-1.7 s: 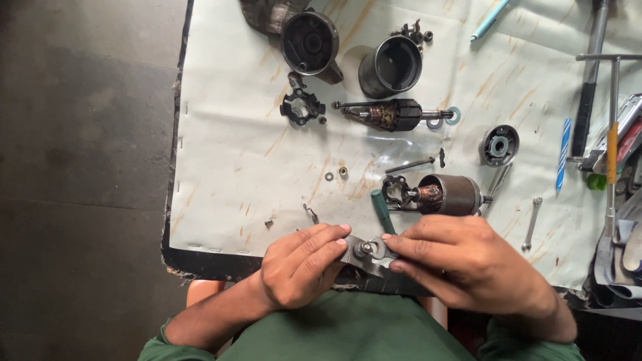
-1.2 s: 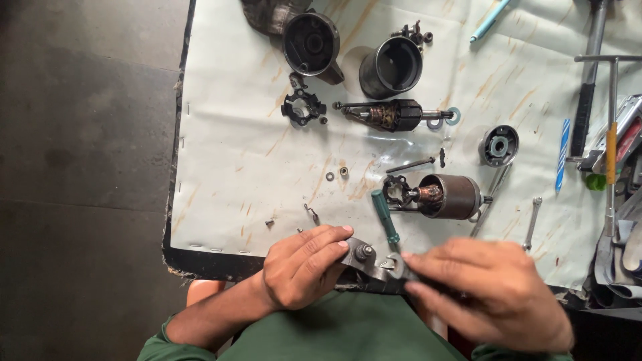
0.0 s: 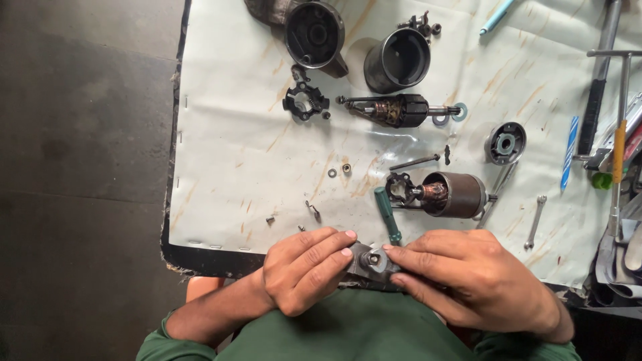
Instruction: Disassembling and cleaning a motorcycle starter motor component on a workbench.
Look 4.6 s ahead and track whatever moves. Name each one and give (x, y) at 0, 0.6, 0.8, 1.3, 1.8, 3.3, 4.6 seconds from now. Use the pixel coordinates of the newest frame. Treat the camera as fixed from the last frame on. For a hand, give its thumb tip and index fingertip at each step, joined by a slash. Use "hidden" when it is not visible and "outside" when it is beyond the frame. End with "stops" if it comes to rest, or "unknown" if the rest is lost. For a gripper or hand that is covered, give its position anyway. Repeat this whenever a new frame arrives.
grey metal motor end cover: (363, 266) (364, 266) (363, 255) (363, 246) (361, 282) (369, 278) (346, 262)
large silver open-ended spanner: (383, 263) (384, 263) (380, 254) (394, 279) (362, 239) (305, 254) (313, 329)
left hand: (341, 247)/(342, 244) (346, 258)/(343, 249) (342, 250)/(343, 240) (341, 250)/(349, 233) (341, 262)/(341, 260) (335, 261)/(338, 254) (336, 271)/(321, 258)
right hand: (400, 284)/(389, 251) (400, 283)/(383, 249) (393, 272)/(378, 239) (422, 334)/(386, 298) (340, 228)/(332, 191) (298, 274)/(324, 243) (324, 335)/(326, 320)

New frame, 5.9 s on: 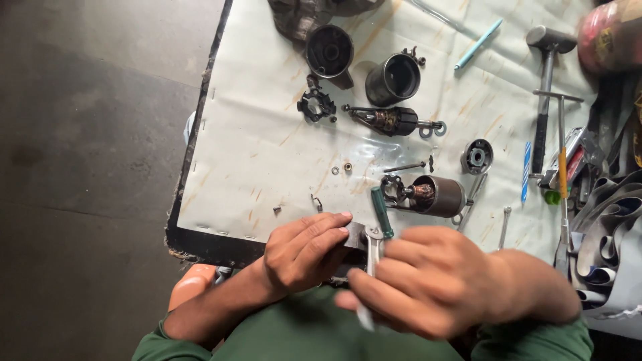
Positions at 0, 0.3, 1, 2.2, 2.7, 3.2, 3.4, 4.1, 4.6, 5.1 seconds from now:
grey metal motor end cover: (356, 242) (360, 250) (355, 246) (354, 234) (361, 262) (345, 238) (352, 239) (346, 234) (357, 252) (347, 231)
large silver open-ended spanner: (371, 269) (321, 204) (437, 203) (389, 253) (350, 224) (395, 254) (368, 269) (398, 230) (325, 199) (393, 236)
left hand: (342, 232)/(337, 226) (343, 232)/(333, 229) (341, 232)/(330, 227) (338, 224)/(335, 217) (338, 243)/(335, 239) (338, 228)/(326, 221) (344, 236)/(336, 224) (336, 226)/(325, 220) (341, 235)/(335, 228) (339, 225)/(328, 216)
right hand: (347, 292)/(360, 270) (315, 222)/(328, 217) (456, 201)/(445, 187) (394, 276)/(385, 257) (320, 222)/(338, 211) (425, 281)/(412, 253) (366, 285)/(356, 265) (411, 230)/(409, 219) (309, 206)/(317, 199) (397, 244)/(406, 228)

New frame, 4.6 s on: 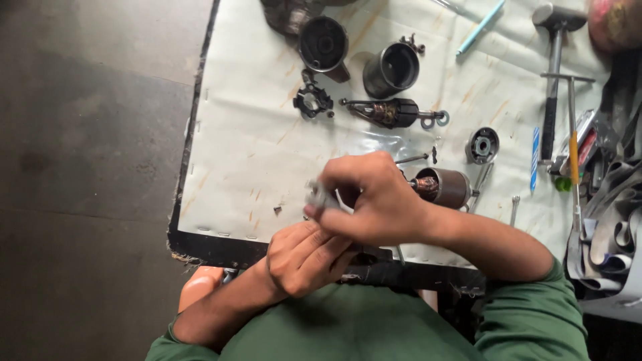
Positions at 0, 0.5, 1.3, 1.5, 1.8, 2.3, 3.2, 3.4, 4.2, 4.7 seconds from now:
grey metal motor end cover: (365, 256) (356, 235) (365, 251) (359, 238) (359, 238) (364, 266) (365, 247) (365, 242) stops
large silver open-ended spanner: (332, 204) (401, 239) (374, 213) (394, 226) (387, 258) (321, 210) hidden hidden hidden hidden
left hand: (349, 239)/(342, 232) (346, 228)/(335, 220) (348, 236)/(345, 229) (344, 230)/(343, 212) (346, 228)/(349, 206) (345, 240)/(348, 233) (355, 238)/(350, 224) (357, 235)/(351, 220) (355, 232)/(346, 212) (356, 236)/(350, 218)
right hand: (316, 210)/(324, 203) (406, 246)/(415, 230) (365, 193)/(357, 186) (403, 237)/(397, 211) (397, 287)/(387, 268) (291, 224)/(281, 194) (375, 174)/(369, 155) (356, 178)/(353, 163) (352, 184)/(345, 171) (352, 187)/(353, 176)

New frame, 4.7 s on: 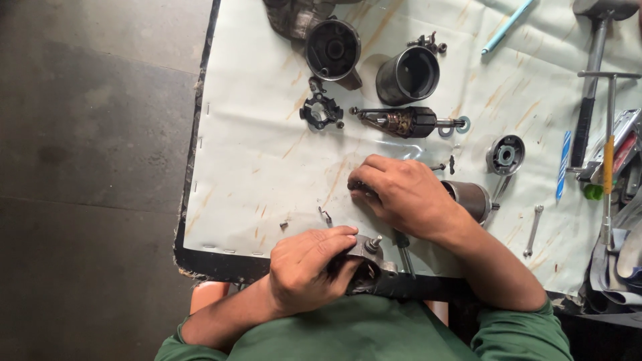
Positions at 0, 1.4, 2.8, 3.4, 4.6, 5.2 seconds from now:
right hand: (354, 196)/(355, 183) (390, 248)/(393, 236) (396, 254)/(392, 240) (393, 264)/(389, 248) (435, 257)/(409, 238) (435, 250)/(425, 223)

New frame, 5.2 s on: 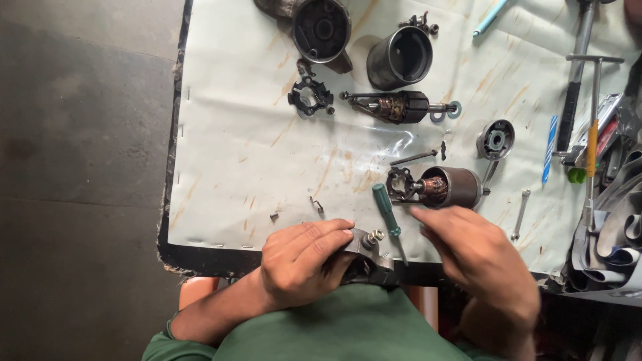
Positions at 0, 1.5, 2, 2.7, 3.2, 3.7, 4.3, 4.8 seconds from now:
grey metal motor end cover: (365, 254) (367, 255) (374, 269) (379, 249) (372, 260) (366, 253) (368, 261) (366, 246)
large silver open-ended spanner: hidden (422, 271) (377, 214) (400, 304) (400, 208) (444, 224) (424, 227) (423, 238)
small brass nut: (377, 236) (385, 235) (388, 256) (393, 258) (391, 250) (380, 239) (387, 245) (381, 225)
left hand: (351, 243)/(345, 231) (355, 248)/(356, 231) (361, 254)/(358, 244) (360, 250)/(357, 241) (355, 246)/(352, 241) (352, 238)/(344, 230) (357, 250)/(350, 238) (354, 239)/(347, 224)
right hand: (428, 235)/(418, 208) (435, 285)/(436, 264) (347, 184)/(352, 177) (376, 276)/(378, 261) (387, 184)/(391, 179) (446, 236)/(447, 220) (431, 230)/(419, 220) (432, 259)/(424, 230)

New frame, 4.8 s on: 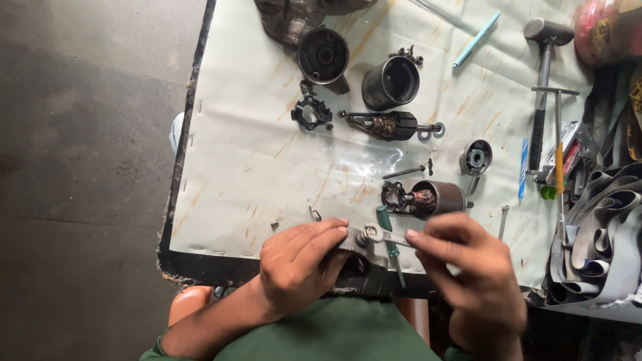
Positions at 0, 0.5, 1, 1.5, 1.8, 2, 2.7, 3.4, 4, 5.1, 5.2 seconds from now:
grey metal motor end cover: (358, 250) (363, 271) (347, 243) (360, 248) (365, 261) (360, 262) (360, 252) (351, 262) (357, 251) (353, 245) hidden
large silver open-ended spanner: (409, 243) (341, 236) (394, 221) (379, 300) (364, 215) (382, 211) (372, 291) (379, 223) (388, 297) (383, 281) hidden
small brass nut: (370, 233) (366, 229) (361, 225) (369, 237) (373, 243) (377, 248) (388, 256) (361, 244) (379, 244) (371, 238) hidden
left hand: (347, 244)/(340, 229) (349, 251)/(351, 238) (337, 236)/(327, 224) (350, 254)/(348, 235) (347, 253)/(352, 239) (345, 252)/(345, 241) (342, 255)/(346, 234) (333, 243)/(330, 238) (344, 244)/(341, 232) (341, 245)/(340, 230) (343, 250)/(339, 239)
right hand: (418, 262)/(410, 234) (347, 243)/(326, 223) (384, 229)/(378, 204) (359, 277)/(364, 263) (323, 205)/(322, 184) (371, 186)/(374, 174) (340, 319)/(353, 301) (378, 204)/(380, 205) (366, 316)/(370, 296) (367, 309)/(367, 285) (328, 278)/(336, 257)

